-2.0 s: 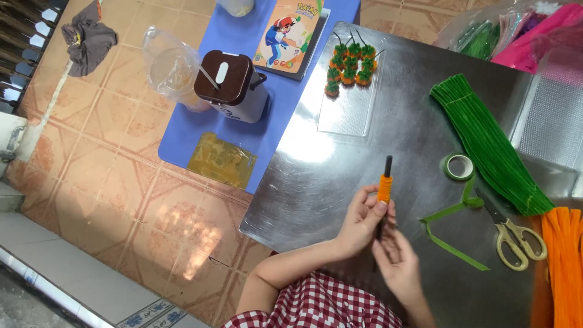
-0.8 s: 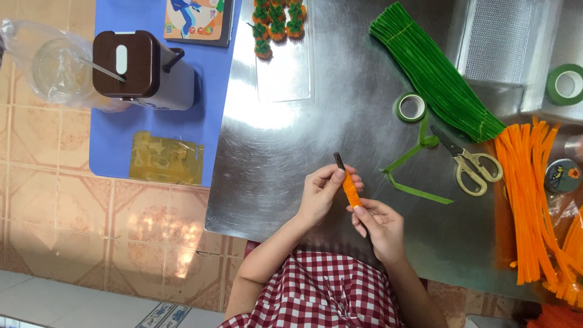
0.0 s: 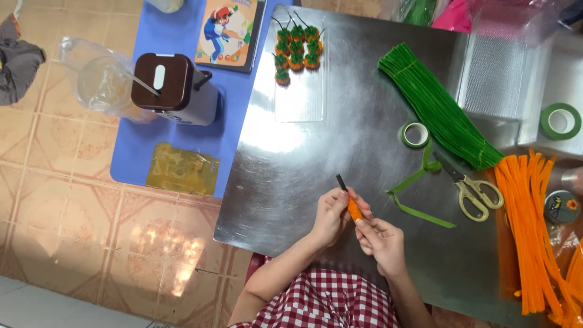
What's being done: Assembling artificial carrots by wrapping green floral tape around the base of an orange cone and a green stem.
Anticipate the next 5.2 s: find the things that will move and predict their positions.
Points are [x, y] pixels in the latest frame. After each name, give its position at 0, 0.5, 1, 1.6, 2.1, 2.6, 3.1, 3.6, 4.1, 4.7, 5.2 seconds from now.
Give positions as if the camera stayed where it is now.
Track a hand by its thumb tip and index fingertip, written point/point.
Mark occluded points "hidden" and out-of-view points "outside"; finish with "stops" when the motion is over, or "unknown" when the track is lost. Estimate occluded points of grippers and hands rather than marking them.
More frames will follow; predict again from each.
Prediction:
orange pipe cleaner coil: [354, 210] [351, 204] [352, 210] [349, 212] [344, 197] [348, 197] [350, 196] [352, 195] [351, 184] [347, 177] hidden
thin black stick: [360, 221] [356, 221] [355, 225] [354, 222] [348, 208] [354, 208] [345, 204] [360, 203] [357, 199] [353, 189] [339, 189]
left hand: [345, 191]/[357, 198] [347, 187]/[359, 189] [346, 187]/[360, 199] [345, 194]/[354, 207] [342, 185]/[348, 198] [347, 185]/[354, 199] [327, 170]/[334, 182] [346, 177]/[354, 189] [349, 166]/[356, 182] [342, 158]/[353, 169] [327, 149]/[321, 170]
right hand: [359, 222]/[357, 233] [354, 221]/[352, 223] [353, 226]/[353, 227] [353, 222]/[357, 229] [344, 207]/[356, 222] [348, 207]/[357, 221] [343, 216]/[344, 206] [353, 208]/[355, 202] [355, 195]/[359, 199] [354, 189]/[353, 189] [339, 196]/[342, 198]

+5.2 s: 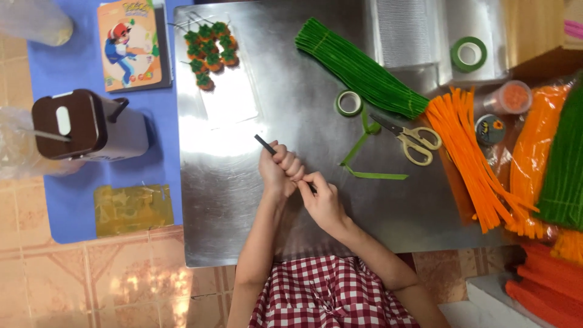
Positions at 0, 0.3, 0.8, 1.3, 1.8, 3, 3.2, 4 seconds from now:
orange pipe cleaner coil: hidden hidden hidden [250, 192] [242, 211] [229, 173] [259, 159] hidden
thin black stick: [298, 175] [296, 188] [299, 189] [303, 203] [304, 229] [362, 167] [360, 164] [357, 164]
left hand: [273, 140]/[274, 162] [261, 135]/[258, 159] [246, 151]/[251, 174] [240, 173]/[248, 201] [242, 188]/[241, 217] [229, 152]/[229, 184] [250, 139]/[255, 166] [376, 41]/[373, 71]
right hand: [300, 182]/[303, 183] [295, 181]/[302, 194] [296, 195]/[303, 185] [296, 209]/[298, 199] [300, 223]/[314, 237] [357, 169]/[352, 157] [357, 166]/[356, 157] [400, 106]/[406, 105]

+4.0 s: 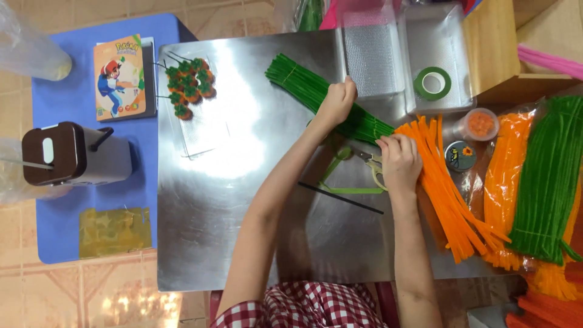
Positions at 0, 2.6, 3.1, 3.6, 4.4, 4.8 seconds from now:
orange pipe cleaner coil: hidden hidden [252, 117] [244, 141] [229, 187] [229, 191]
single green pipe cleaner: hidden hidden hidden hidden [277, 220] [292, 222]
left hand: [352, 78]/[352, 105] [350, 73]/[354, 95] [253, 105]/[253, 125] [228, 149]/[227, 162] [233, 173]/[233, 199] [229, 173]/[233, 201]

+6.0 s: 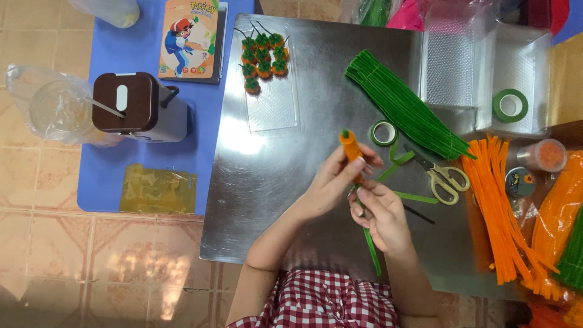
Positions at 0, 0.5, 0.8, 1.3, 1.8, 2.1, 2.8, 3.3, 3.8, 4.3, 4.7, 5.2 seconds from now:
orange pipe cleaner coil: [353, 155] [278, 112] [290, 114] [347, 152] [345, 150] [325, 149] [327, 150] [296, 123] [320, 170] [326, 199] [332, 211] [325, 214]
single green pipe cleaner: [363, 214] [314, 168] [310, 169] [355, 194] [353, 194] [345, 198] [340, 200] [328, 162] [350, 218] [340, 225] [344, 228] [342, 233]
left hand: [359, 159]/[371, 148] [279, 113]/[291, 102] [289, 117]/[298, 109] [346, 157]/[361, 141] [345, 158]/[362, 145] [321, 148]/[342, 144] [323, 152]/[342, 159] [296, 126]/[300, 122] [320, 171]/[319, 164] [328, 205]/[323, 196] [327, 215]/[328, 207] [333, 218]/[327, 207]
right hand: [360, 192]/[357, 188] [372, 233]/[367, 222] [363, 228]/[359, 216] [352, 211]/[348, 208] [351, 201]/[344, 202] [343, 204]/[341, 199] [343, 201]/[341, 198] [384, 223]/[381, 213] [425, 206]/[415, 205] [371, 199]/[361, 196] [378, 203]/[360, 200] [363, 208]/[351, 210]

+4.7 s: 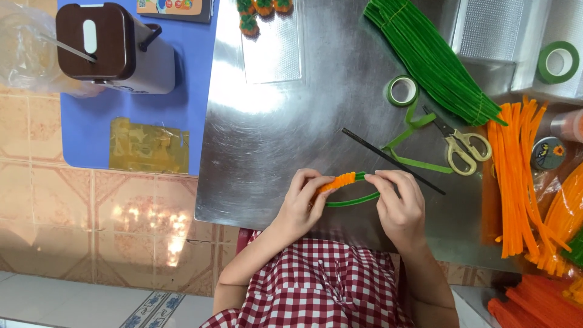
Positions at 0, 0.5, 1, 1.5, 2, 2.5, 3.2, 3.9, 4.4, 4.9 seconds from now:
orange pipe cleaner coil: [336, 183] [328, 186] [347, 191] [349, 196] [343, 197] [343, 201] [335, 199] [335, 207] [336, 204] [340, 187]
single green pipe cleaner: [348, 202] [346, 206] [353, 205] [356, 209] [355, 215] [356, 214] [354, 213] [352, 218] [344, 218] [336, 212]
left hand: [330, 187]/[332, 179] [336, 190]/[331, 177] [337, 195]/[345, 183] [347, 202]/[351, 192] [351, 202]/[354, 188] [350, 205]/[354, 195] [348, 208]/[347, 192] [350, 214]/[348, 202] [347, 211]/[346, 198] [340, 193]/[343, 179]
right hand: [388, 177]/[368, 173] [370, 182]/[357, 183] [378, 192]/[375, 210] [376, 194]/[384, 223] [371, 195]/[376, 226] [377, 201]/[385, 232] [363, 199]/[373, 227] [364, 202]/[378, 237] [363, 206]/[382, 232] [358, 184]/[366, 170]

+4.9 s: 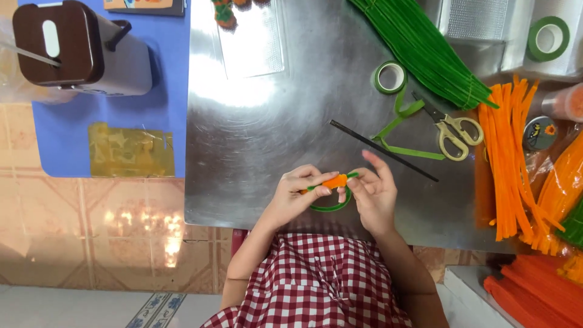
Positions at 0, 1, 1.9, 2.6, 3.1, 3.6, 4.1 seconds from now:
orange pipe cleaner coil: [332, 183] [334, 146] [330, 124] [336, 127] [319, 126] [323, 132] [325, 136]
single green pipe cleaner: [329, 209] [322, 169] [304, 164] [308, 175] [306, 161] [300, 168] [299, 170]
left hand: [331, 189]/[334, 176] [296, 148]/[285, 131] [323, 129]/[327, 142] [328, 136]/[332, 147] [318, 124]/[320, 118] [322, 134]/[327, 123] [324, 134]/[331, 127]
right hand: [350, 179]/[357, 164] [358, 125]/[364, 129] [335, 103]/[340, 104] [343, 101]/[348, 107] [333, 123]/[337, 112] [329, 128]/[328, 121] [328, 133]/[332, 128]

